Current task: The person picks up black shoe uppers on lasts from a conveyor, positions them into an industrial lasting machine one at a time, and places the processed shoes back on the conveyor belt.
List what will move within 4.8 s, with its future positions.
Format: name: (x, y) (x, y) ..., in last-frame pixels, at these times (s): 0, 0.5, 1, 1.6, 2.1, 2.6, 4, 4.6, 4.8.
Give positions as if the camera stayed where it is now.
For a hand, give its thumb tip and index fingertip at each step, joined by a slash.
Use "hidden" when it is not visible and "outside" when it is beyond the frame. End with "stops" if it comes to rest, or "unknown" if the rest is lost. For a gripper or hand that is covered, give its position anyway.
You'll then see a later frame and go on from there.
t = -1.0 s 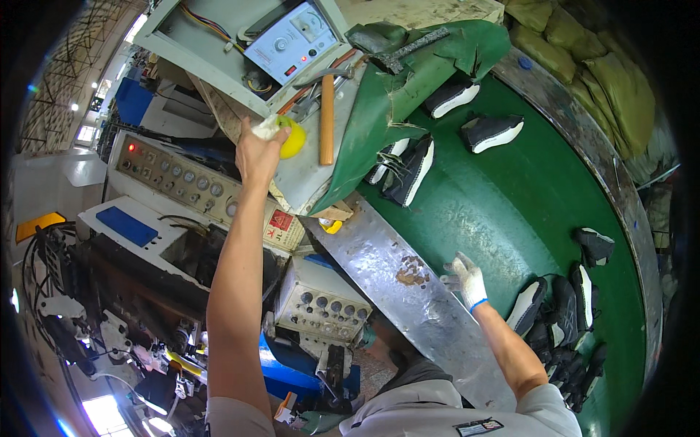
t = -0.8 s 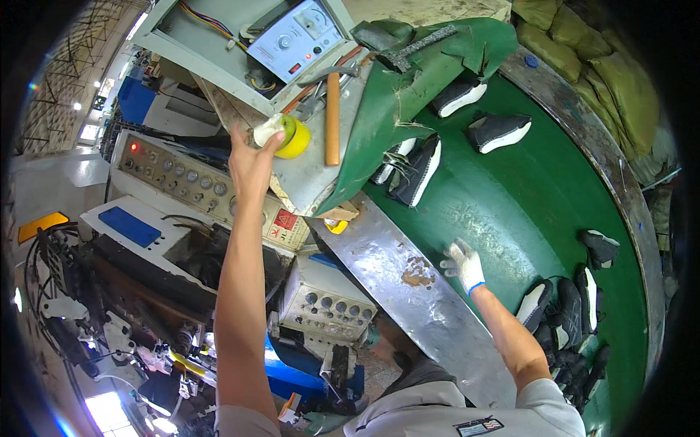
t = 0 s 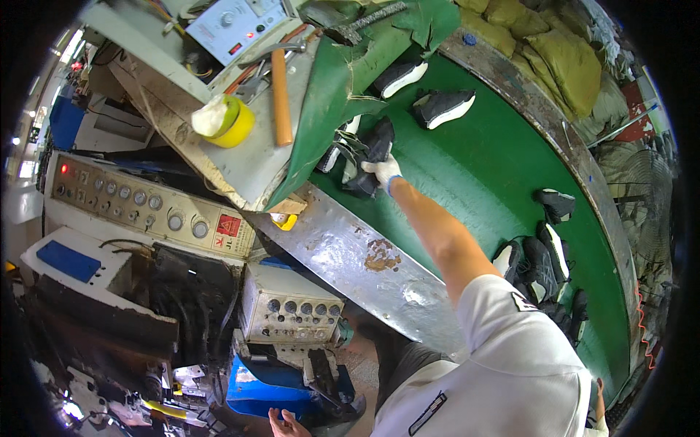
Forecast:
black shoe upper on a last: (371, 155) (359, 335) (269, 426) (236, 422) (223, 400) (224, 393) (248, 378) (224, 407) (223, 413)
left hand: (285, 412)/(273, 412) (289, 409)/(280, 406) (236, 419)/(240, 407) (211, 410)/(210, 406) (210, 413)/(207, 405) (215, 413)/(224, 399) (278, 432)/(285, 431) (227, 430)/(223, 426) (225, 415)/(230, 428)
right hand: (362, 165)/(374, 156) (375, 315)/(356, 312) (269, 415)/(265, 404) (225, 419)/(222, 407) (210, 403)/(210, 398) (209, 399)/(215, 400) (337, 324)/(338, 314) (432, 253)/(430, 252) (454, 207)/(452, 209)

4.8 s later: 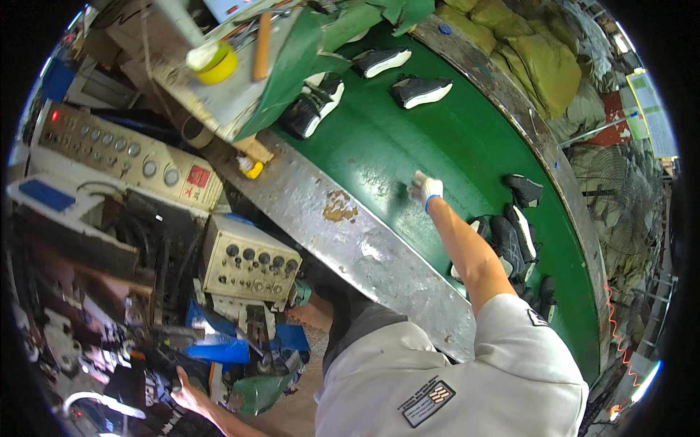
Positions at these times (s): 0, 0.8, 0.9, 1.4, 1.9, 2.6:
black shoe upper on a last: (178, 371) (179, 382) (204, 384) hidden hidden hidden
black shoe upper on a last: (421, 91) (422, 98) (416, 113) (262, 248) (200, 366) (196, 361)
left hand: (178, 369)/(183, 385) (195, 383)/(191, 383) (213, 401)/(208, 397) (208, 349)/(196, 323) (204, 396)/(186, 375) (184, 413)/(173, 390)
right hand: (414, 171)/(413, 176) (416, 96)/(414, 100) (419, 114)/(411, 116) (311, 286)/(306, 233) (261, 345)/(217, 336) (248, 386)/(202, 343)

